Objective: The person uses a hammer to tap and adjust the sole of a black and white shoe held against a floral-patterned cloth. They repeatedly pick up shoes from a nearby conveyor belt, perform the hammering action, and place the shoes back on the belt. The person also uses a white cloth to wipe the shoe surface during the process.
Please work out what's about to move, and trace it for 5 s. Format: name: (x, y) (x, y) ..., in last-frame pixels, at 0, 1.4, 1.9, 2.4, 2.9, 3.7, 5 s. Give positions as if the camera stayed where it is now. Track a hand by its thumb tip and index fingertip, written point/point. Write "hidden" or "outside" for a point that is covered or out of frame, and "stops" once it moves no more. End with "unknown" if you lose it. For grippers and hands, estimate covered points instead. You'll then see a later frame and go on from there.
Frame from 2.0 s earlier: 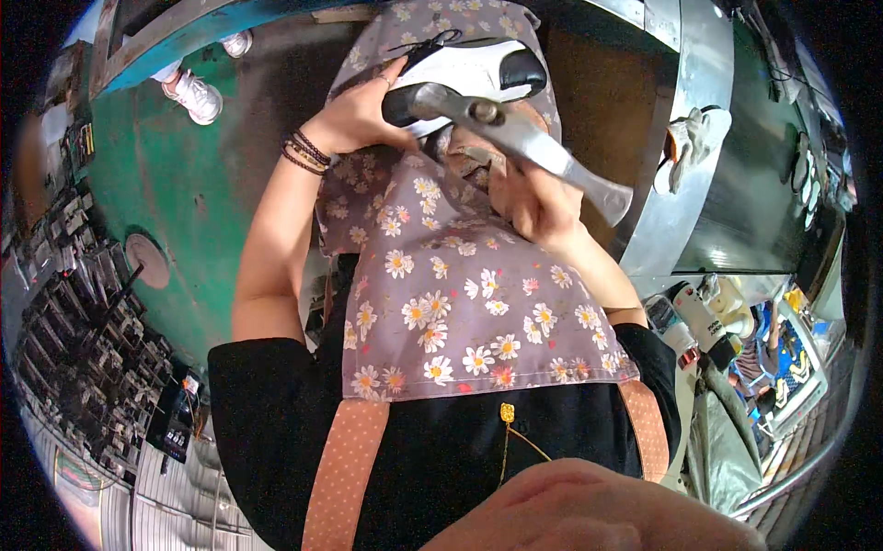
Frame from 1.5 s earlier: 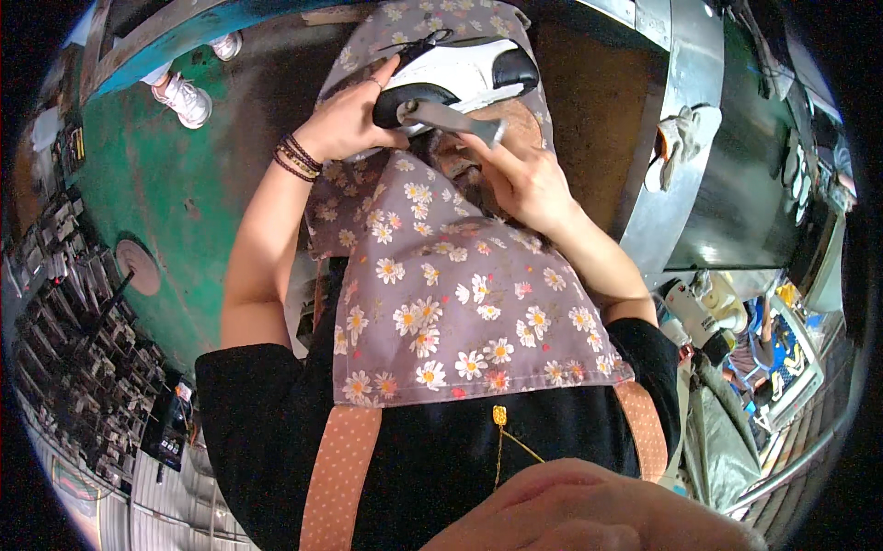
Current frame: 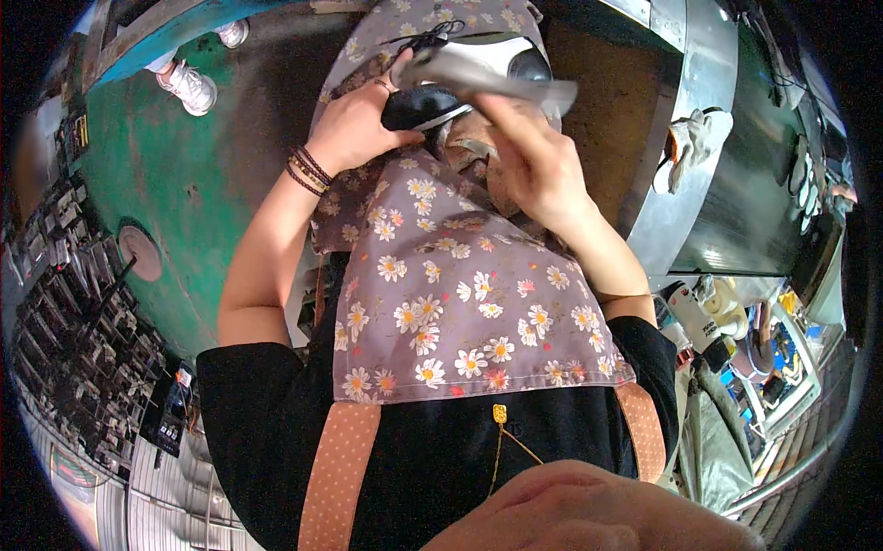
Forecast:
metal hammer with wooden handle: (486, 85) (439, 123) (444, 108) (456, 111) (500, 132) (468, 94) (547, 107)
black and white shoe: (462, 72) (460, 76) (463, 71) (460, 72) (457, 70) (457, 72) (441, 88)
left hand: (414, 138)/(409, 55) (408, 132)/(412, 52) (414, 132)/(405, 49) (405, 133)/(400, 57) (400, 126)/(398, 54) (397, 135)/(409, 55) (383, 102)/(401, 51)
right hand: (495, 137)/(474, 97) (484, 163)/(449, 123) (475, 156)/(435, 114) (490, 155)/(474, 122) (490, 158)/(482, 126) (489, 137)/(475, 104) (526, 143)/(528, 118)

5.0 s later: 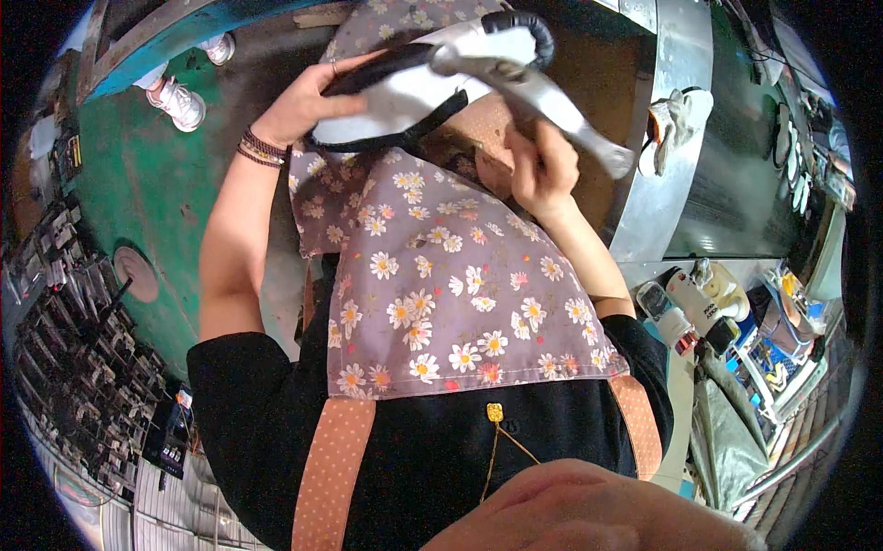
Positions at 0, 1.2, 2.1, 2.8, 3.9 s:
metal hammer with wooden handle: (528, 99) (467, 65) (453, 90) (522, 3) (386, 78)
black and white shoe: (425, 88) (458, 58) (458, 59) (440, 53) (443, 41)
left hand: (369, 104)/(385, 55) (388, 97)/(388, 49) (390, 91)/(396, 44) (381, 91)/(391, 39) (373, 85)/(372, 35)
right hand: (510, 136)/(510, 111) (475, 117)/(445, 66) (477, 131)/(444, 81) (511, 68)/(515, 19) (426, 113)/(382, 64)

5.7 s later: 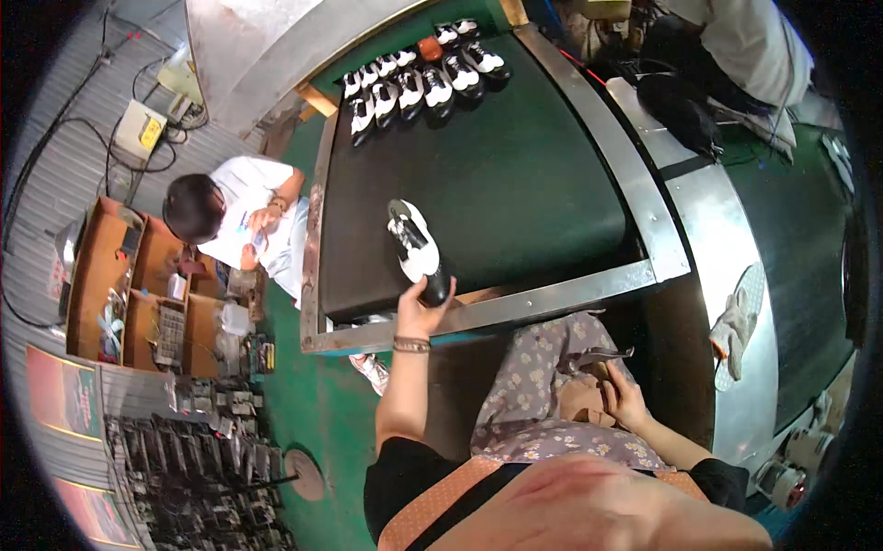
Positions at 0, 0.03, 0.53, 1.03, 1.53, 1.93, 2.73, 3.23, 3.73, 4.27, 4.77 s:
metal hammer with wooden handle: (602, 365) (605, 365) (621, 367) (618, 370) (590, 356) (592, 355) (591, 355) (593, 356) (595, 354) (607, 352) (607, 356)
black and white shoe: (417, 252) (415, 247) (353, 195) (359, 179) (351, 182) stops
left hand: (424, 277)/(428, 269) (420, 271)/(424, 264) (364, 213)/(363, 230) (359, 206)/(371, 208) (378, 212)/(377, 210) (393, 225)/(390, 229) (439, 274)/(432, 283) (448, 278)/(440, 276) (452, 274)/(446, 275) (459, 270)/(456, 276) (471, 276)/(460, 286)
right hand: (607, 386)/(609, 363) (608, 386)/(610, 363) (623, 390)/(624, 366) (617, 389)/(621, 364) (594, 376)/(598, 348) (595, 375)/(598, 348) (595, 374)/(598, 349) (599, 375)/(604, 357) (604, 377)/(607, 360) (610, 373)/(615, 358) (610, 374)/(615, 359)

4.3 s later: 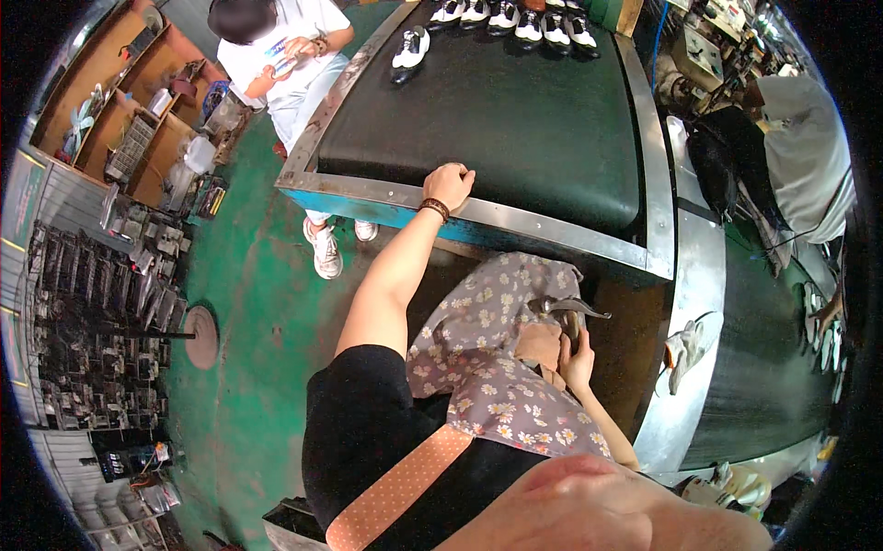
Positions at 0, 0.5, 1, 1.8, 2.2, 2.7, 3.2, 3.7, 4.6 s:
metal hammer with wooden handle: (570, 314) (569, 317) (563, 319) (537, 323) (541, 324) (541, 322) (542, 322) (540, 325) (543, 333)
left hand: (473, 173)/(464, 178) (478, 185)/(461, 190) (463, 197)/(459, 195) (440, 185)/(438, 190) (446, 200)/(440, 197) (441, 199)/(432, 192) (435, 182)/(432, 179) (437, 178)/(434, 176) (440, 189)/(437, 189)
right hand: (565, 335)/(574, 323) (565, 336)/(575, 324) (557, 337)/(567, 329) (542, 341)/(552, 327) (544, 341)/(554, 329) (544, 338)/(555, 327) (545, 339)/(555, 330) (543, 340)/(555, 332) (549, 344)/(558, 341)

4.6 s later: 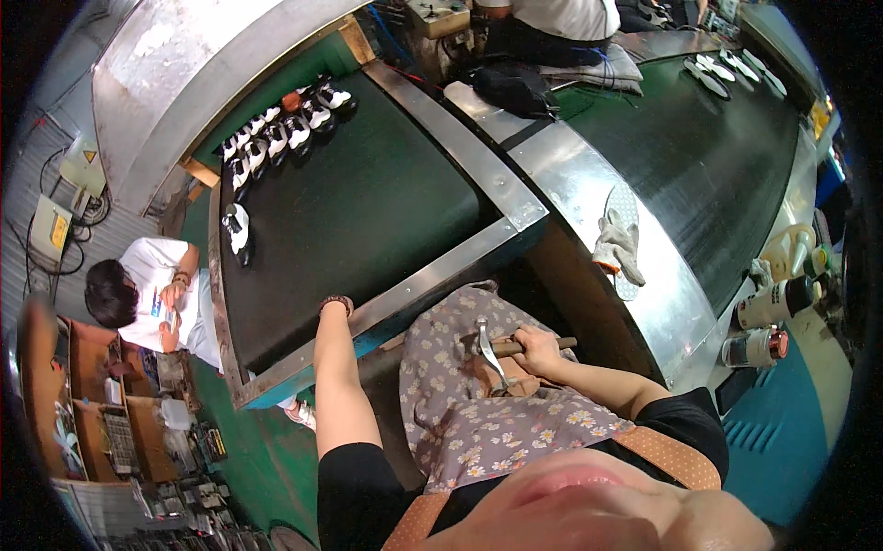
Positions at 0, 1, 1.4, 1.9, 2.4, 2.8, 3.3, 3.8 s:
metal hammer with wooden handle: (502, 349) (513, 345) (512, 346) (508, 346) (509, 349) (506, 356) (504, 367) (491, 353)
black and white shoe: hidden hidden hidden hidden (373, 111) (373, 111) (314, 162) (321, 211)
left hand: (344, 315)/(344, 315) (366, 315)/(362, 316) (371, 303)/(358, 314) (370, 308)/(369, 308) (349, 291)/(349, 296) (364, 247)/(348, 234) (349, 189)/(324, 169) (340, 249)/(320, 226)
right hand: (514, 351)/(520, 342) (525, 347)/(529, 341) (516, 349)/(523, 339) (518, 350)/(524, 340) (519, 352)/(525, 342) (516, 357)/(524, 348) (516, 370)/(522, 356) (502, 359)/(505, 343)

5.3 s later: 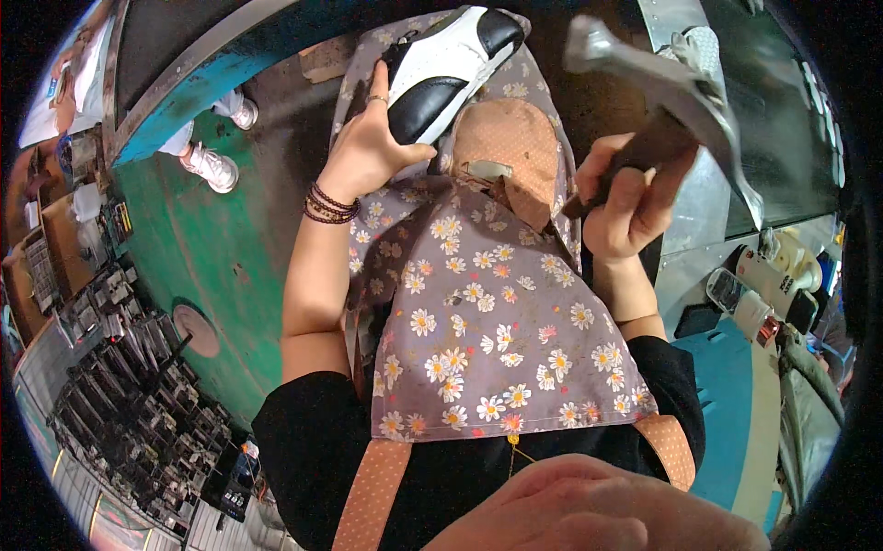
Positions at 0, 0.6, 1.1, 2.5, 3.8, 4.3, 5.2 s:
metal hammer with wooden handle: (668, 121) (483, 115) (524, 143) (502, 91) (453, 165) (568, 116) (630, 65)
black and white shoe: (448, 72) (452, 68) (455, 71) (449, 77) (456, 80) (449, 81) (474, 87)
left hand: (427, 153)/(373, 68) (431, 143)/(384, 61) (427, 153)/(393, 68) (429, 150)/(405, 72) (424, 154)/(411, 81) (418, 155)/(403, 73) (419, 134)/(410, 80)
right hand: (607, 168)/(661, 121) (517, 161)/(491, 129) (514, 176)/(485, 145) (526, 143)/(508, 107) (501, 197)/(459, 164) (534, 167)/(529, 134) (564, 124)/(571, 77)

